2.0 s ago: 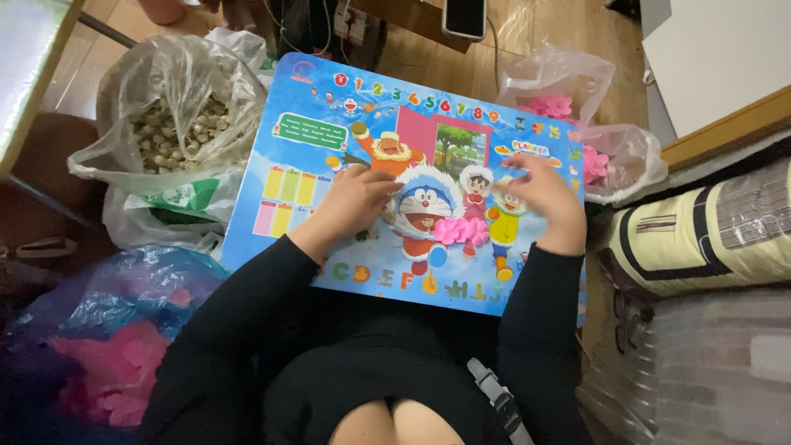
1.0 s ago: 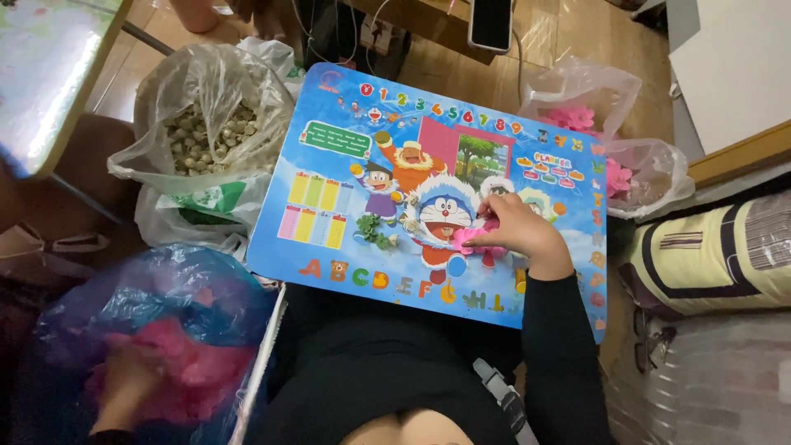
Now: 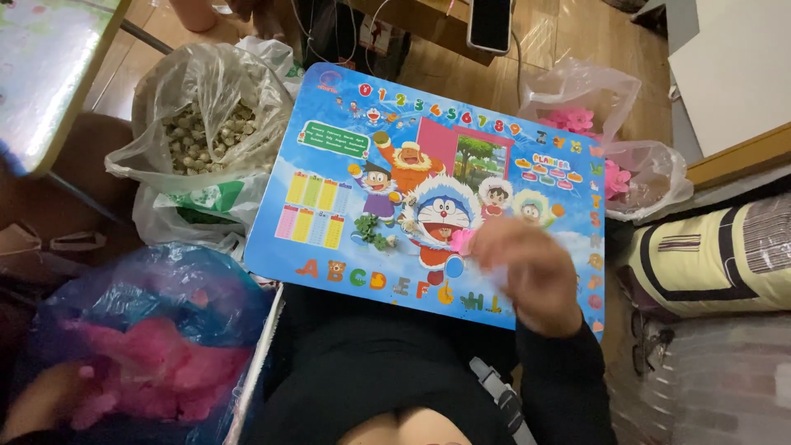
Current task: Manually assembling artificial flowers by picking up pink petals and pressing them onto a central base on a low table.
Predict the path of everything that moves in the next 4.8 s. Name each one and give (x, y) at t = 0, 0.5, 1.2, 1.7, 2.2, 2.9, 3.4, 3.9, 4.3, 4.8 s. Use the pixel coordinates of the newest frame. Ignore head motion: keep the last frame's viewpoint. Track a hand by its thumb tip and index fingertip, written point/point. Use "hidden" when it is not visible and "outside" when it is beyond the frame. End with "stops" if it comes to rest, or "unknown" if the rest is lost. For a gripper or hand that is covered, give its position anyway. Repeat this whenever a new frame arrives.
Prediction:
bunch of large pink petals: hidden (139, 258) (384, 170) (418, 179) (439, 173) stops
small stack of pink petals: hidden hidden hidden (411, 229) (411, 229) (414, 229) (416, 229) (402, 213) (390, 200) (409, 223)
layered pink artificial flower: hidden hidden hidden hidden hidden (460, 218) (457, 212) (455, 201) (454, 194) (436, 195)
left hand: (108, 393)/(104, 379) (158, 235)/(176, 231) (373, 167)/(381, 153) (423, 206)/(419, 174) (432, 245)/(434, 220) (418, 236)/(424, 226) (417, 241)/(421, 222) (431, 244)/(447, 227) (436, 234)/(446, 235) (415, 199)/(414, 185)
right hand: (487, 279)/(489, 271) (485, 444)/(483, 433) (403, 216)/(402, 189) (462, 210)/(457, 197) (453, 243)/(462, 226) (464, 212)/(466, 211) (467, 199)/(462, 201) (467, 194)/(462, 188) (466, 190)/(463, 186) (445, 187)/(444, 178)

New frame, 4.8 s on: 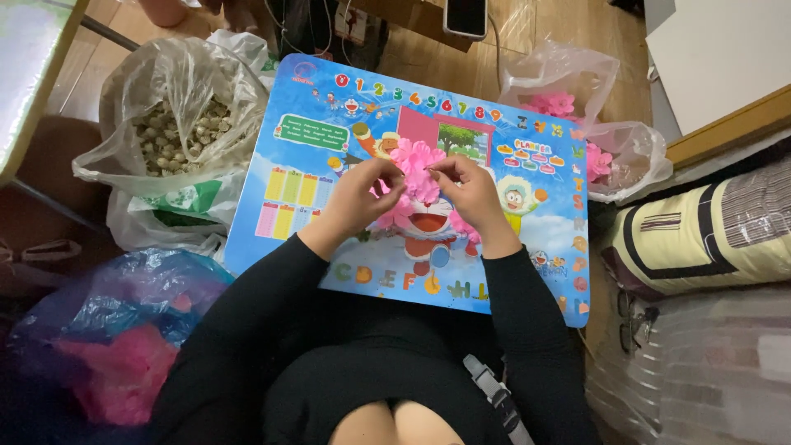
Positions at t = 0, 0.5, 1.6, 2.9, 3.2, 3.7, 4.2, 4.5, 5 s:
small stack of pink petals: (395, 214) (395, 214) (395, 214) (385, 203) stops
layered pink artificial flower: (421, 185) (407, 185) (398, 185) (389, 171) (386, 169) (392, 190) (397, 191) stops
left hand: (401, 191)/(399, 176) (408, 190)/(399, 182) (410, 195)/(407, 179) (388, 176)/(393, 160) (383, 174)/(385, 162) (396, 197)/(393, 190) stops
right hand: (431, 177)/(429, 168) (418, 182)/(417, 176) (413, 191)/(405, 183) (407, 213)/(415, 200) (396, 216)/(410, 205) (430, 194)/(443, 187) (421, 195)/(420, 170) (413, 190)/(410, 185) (420, 174)/(419, 182)

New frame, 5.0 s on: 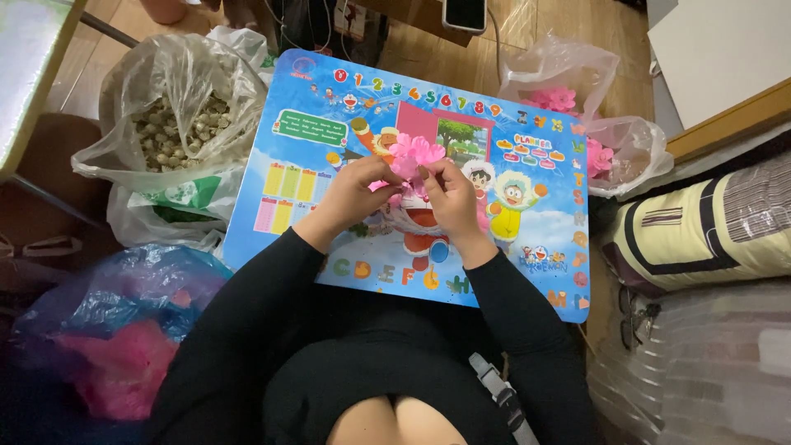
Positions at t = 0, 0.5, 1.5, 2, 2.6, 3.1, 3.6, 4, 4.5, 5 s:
small stack of pink petals: (388, 198) (388, 198) (388, 198) (366, 184) (399, 154) (403, 152) (394, 153) (394, 162) (382, 162) (373, 170)
layered pink artificial flower: (400, 184) (399, 182) (336, 133) (356, 140) (384, 173) (380, 179) (393, 180) (397, 181) (395, 177) (397, 173)
left hand: (397, 188)/(398, 185) (396, 188)/(395, 186) (337, 127)/(331, 127) (357, 139)/(352, 133) (387, 180)/(386, 169) (397, 186)/(400, 177) (389, 174)/(396, 175) (389, 176)/(392, 176) (387, 173)/(376, 143) (389, 182)/(386, 139)
right hand: (419, 170)/(418, 178) (413, 184)/(409, 176) (405, 210)/(392, 169) (393, 192)/(402, 177) (410, 163)/(412, 153) (420, 157)/(417, 150) (411, 164)/(407, 156) (407, 168)/(403, 161) stops

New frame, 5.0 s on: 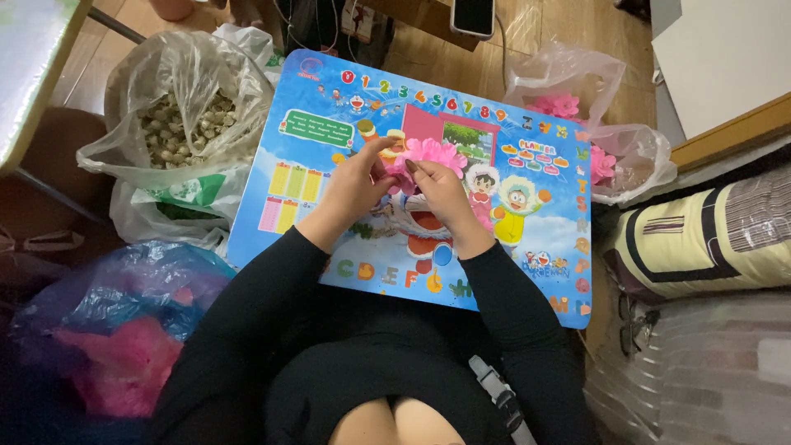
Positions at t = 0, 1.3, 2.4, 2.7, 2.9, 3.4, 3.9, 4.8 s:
small stack of pink petals: (384, 171) (368, 169) hidden hidden hidden hidden hidden hidden
layered pink artificial flower: (403, 174) (432, 148) (397, 197) (394, 202) (396, 202) (400, 202) (399, 192) (405, 170)
left hand: (395, 183)/(394, 140) (364, 217)/(368, 204) (385, 175)/(388, 176) (388, 181)/(391, 185) (386, 181)/(389, 182) (382, 196)/(387, 191) (381, 195)/(390, 189) (389, 181)/(391, 154)
right hand: (416, 171)/(406, 167) (430, 152)/(446, 142) (406, 198)/(397, 197) (403, 201)/(395, 202) (405, 200)/(394, 200) (407, 203)/(394, 200) (396, 201)/(411, 159) (423, 172)/(435, 159)

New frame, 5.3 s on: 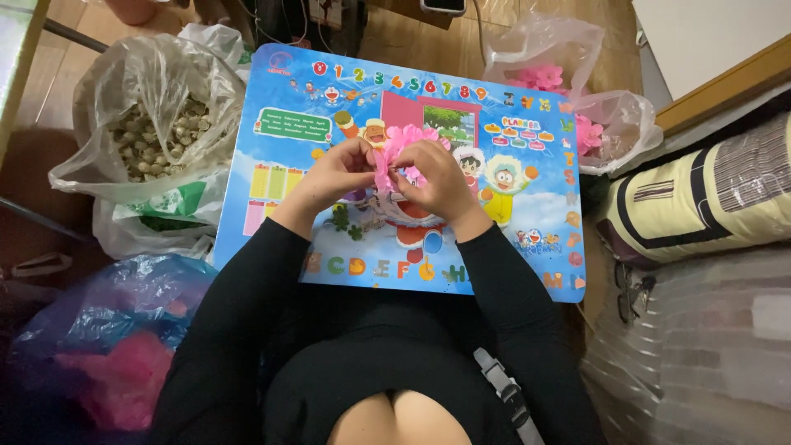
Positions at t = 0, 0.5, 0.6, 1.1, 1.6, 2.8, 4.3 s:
left hand: (379, 179)/(374, 163) (379, 181)/(377, 165) (376, 181)/(373, 166) (379, 179)/(374, 169) (388, 173)/(387, 170) (382, 178)/(370, 169) (375, 181)/(380, 192)
right hand: (389, 175)/(393, 167) (394, 171)/(394, 158) (386, 177)/(392, 164) (394, 176)/(396, 173) (407, 173)/(406, 181) (404, 171)/(393, 175) (383, 173)/(390, 182)

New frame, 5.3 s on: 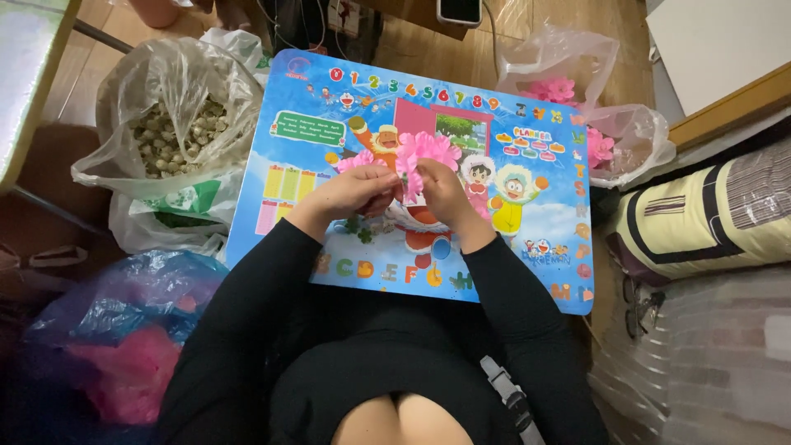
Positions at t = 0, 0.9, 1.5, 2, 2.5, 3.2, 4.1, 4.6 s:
small stack of pink petals: (357, 162) (357, 162) (357, 162) (357, 162) (357, 162) (357, 162) (357, 162) (377, 175)
left hand: (395, 173)/(391, 198) (395, 179)/(388, 173) (394, 183)/(396, 189) (396, 184)/(390, 177) (394, 187)/(386, 179) (395, 185)/(390, 185) (393, 188)/(390, 179) (408, 199)/(396, 152)
right hand: (421, 171)/(410, 177) (415, 158)/(414, 179) (401, 170)/(404, 184) (413, 166)/(406, 182) (415, 170)/(404, 176) (408, 170)/(400, 186) (411, 172)/(397, 183) (420, 167)/(403, 166)

